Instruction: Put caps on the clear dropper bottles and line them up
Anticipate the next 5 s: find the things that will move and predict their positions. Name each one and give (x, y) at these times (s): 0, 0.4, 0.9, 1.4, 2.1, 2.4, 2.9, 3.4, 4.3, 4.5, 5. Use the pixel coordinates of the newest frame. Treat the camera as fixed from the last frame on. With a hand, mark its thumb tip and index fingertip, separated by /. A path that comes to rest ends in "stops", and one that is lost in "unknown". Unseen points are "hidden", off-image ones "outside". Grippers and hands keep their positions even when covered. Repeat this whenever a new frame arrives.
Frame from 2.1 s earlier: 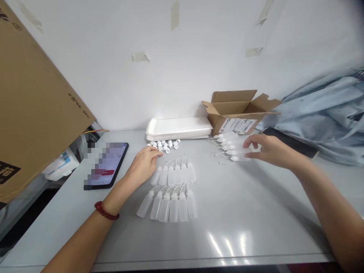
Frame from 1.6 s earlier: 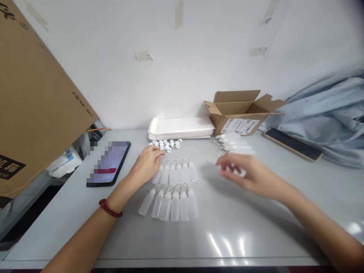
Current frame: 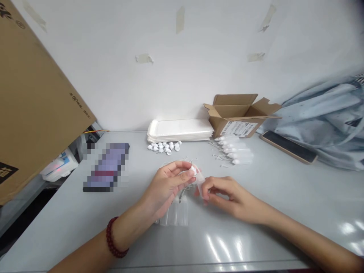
clear dropper bottle: (201, 184) (201, 186) (204, 180) (203, 182) (205, 185) (205, 185) (204, 184) (205, 185) (209, 187) (209, 187) (208, 179)
white needle-tip cap: (192, 171) (198, 175) (194, 174) (193, 173) (195, 176) (194, 177) (192, 176) (194, 177) (196, 184) (196, 182) (195, 179)
left hand: (194, 170)/(191, 168) (199, 175)/(195, 173) (196, 175)/(191, 169) (197, 176)/(193, 169) (196, 174)/(195, 173) (196, 178)/(197, 179) (196, 176)/(198, 181) (197, 179)/(197, 180) (199, 189)/(206, 184) (200, 188)/(203, 185) (198, 183)/(199, 185)
right hand: (207, 196)/(207, 204) (207, 198)/(208, 206) (212, 184)/(217, 184) (211, 183)/(216, 182) (212, 186)/(217, 184) (211, 187)/(216, 186) (210, 186)/(217, 185) (211, 186)/(218, 185) (211, 179)/(215, 181) (211, 177)/(215, 179) (210, 181)/(205, 182)

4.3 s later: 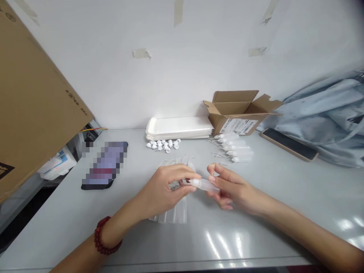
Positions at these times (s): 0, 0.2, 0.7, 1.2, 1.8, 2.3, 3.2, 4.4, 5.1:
clear dropper bottle: (207, 185) (208, 185) (207, 177) (207, 178) (208, 180) (210, 177) (208, 178) (248, 163) (250, 165)
white needle-tip cap: (195, 182) (194, 180) (193, 177) (195, 180) (196, 182) (197, 180) (197, 183) (240, 164) (241, 165)
white needle-tip cap: (168, 149) (168, 149) (168, 149) (168, 149) (168, 149) (168, 149) (168, 149) (168, 154) (169, 157)
left hand: (197, 187)/(204, 182) (198, 186)/(201, 183) (197, 181)/(197, 183) (197, 179)/(197, 190) (199, 190)/(195, 191) (202, 181)/(199, 190) (198, 188)/(199, 187) (166, 154)/(172, 154) (168, 158)/(171, 157)
right hand: (209, 176)/(213, 179) (209, 175)/(213, 177) (209, 179)/(204, 180) (210, 177)/(206, 182) (212, 178)/(210, 186) (213, 180)/(206, 172) (213, 174)/(208, 180) (251, 162)/(251, 164) (254, 162)/(257, 161)

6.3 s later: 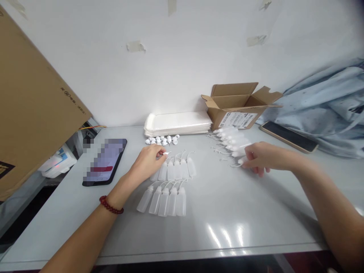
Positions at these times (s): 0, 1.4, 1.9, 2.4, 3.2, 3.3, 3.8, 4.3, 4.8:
clear dropper bottle: (192, 167) (196, 162) (194, 170) (196, 170) (198, 169) (200, 169) (204, 170) (203, 168) (205, 171)
white needle-tip cap: (166, 153) (175, 154) (186, 161) (188, 164) (187, 165) (189, 166) (192, 168) (189, 166) (193, 170)
left hand: (166, 155)/(167, 155) (179, 155)/(179, 155) (189, 161)/(189, 159) (192, 165)/(192, 164) (191, 161)/(190, 180) (192, 165)/(190, 182) (193, 175)/(197, 176) (192, 164)/(192, 181) (195, 170)/(191, 189)
right hand: (246, 163)/(255, 164) (198, 172)/(193, 170) (202, 179)/(198, 181) (209, 181)/(205, 183) (208, 170)/(212, 171) (209, 172)/(212, 172) (211, 161)/(214, 167) (208, 174)/(202, 164) (211, 176)/(204, 170)

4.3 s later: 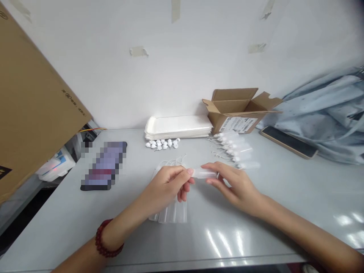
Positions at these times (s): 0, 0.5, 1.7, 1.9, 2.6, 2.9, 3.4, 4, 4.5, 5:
clear dropper bottle: (205, 174) (208, 177) (210, 181) (211, 182) (213, 171) (228, 155) (249, 157) (251, 164) stops
white needle-tip cap: (192, 173) (196, 177) (199, 181) (200, 182) (201, 171) (219, 155) (240, 159) (243, 164) stops
left hand: (194, 169)/(194, 187) (196, 175)/(193, 195) (201, 178)/(195, 200) (201, 182)/(193, 204) (190, 168)/(191, 177) (162, 152)/(166, 152) (159, 152)/(165, 151) (156, 153)/(161, 153) (155, 158)/(159, 159) (165, 156)/(166, 153)
right hand: (210, 180)/(204, 169) (213, 182)/(206, 175) (213, 186)/(205, 174) (215, 185)/(206, 179) (214, 171)/(208, 171) (235, 155)/(228, 153) (252, 156)/(251, 156) (254, 157)/(258, 154) (213, 176)/(205, 168) (193, 190)/(184, 177)

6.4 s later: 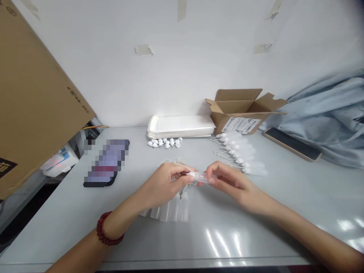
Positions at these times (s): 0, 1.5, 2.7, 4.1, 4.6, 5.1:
clear dropper bottle: (201, 177) (203, 178) (207, 175) (208, 177) (222, 158) (249, 156)
white needle-tip cap: (192, 175) (195, 177) (196, 175) (198, 178) (213, 159) (240, 158)
left hand: (194, 176)/(202, 183) (198, 177)/(196, 188) (199, 174)/(192, 192) (200, 182)/(200, 190) (174, 155)/(175, 154) (154, 152)/(158, 144)
right hand: (210, 178)/(209, 182) (211, 178)/(212, 182) (215, 179)/(204, 170) (212, 173)/(209, 182) (229, 154)/(225, 158) (256, 155)/(252, 153)

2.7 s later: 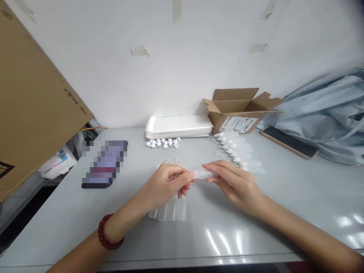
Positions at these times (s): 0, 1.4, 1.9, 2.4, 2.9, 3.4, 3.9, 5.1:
clear dropper bottle: (204, 174) (205, 176) (219, 157) (246, 155) (248, 158) stops
clear dropper bottle: (181, 209) (181, 209) (181, 209) (181, 209) (181, 209) (181, 209) (184, 208) (194, 191)
white needle-tip cap: (193, 174) (195, 177) (210, 158) (238, 157) (239, 159) stops
white needle-tip cap: hidden hidden hidden (153, 143) (154, 143) (156, 149) (156, 155) (182, 164)
left hand: (196, 173)/(190, 192) (198, 181)/(197, 189) (171, 155)/(173, 154) (152, 152)/(156, 145) (151, 152)/(158, 146) (152, 153)/(161, 148) (156, 156)/(159, 157) (185, 162)/(187, 159)
right hand: (212, 179)/(201, 169) (209, 173)/(206, 181) (226, 153)/(222, 158) (253, 154)/(250, 152) (252, 154)/(262, 153) (210, 193)/(201, 185) (193, 236)/(183, 209) (199, 203)/(191, 195)

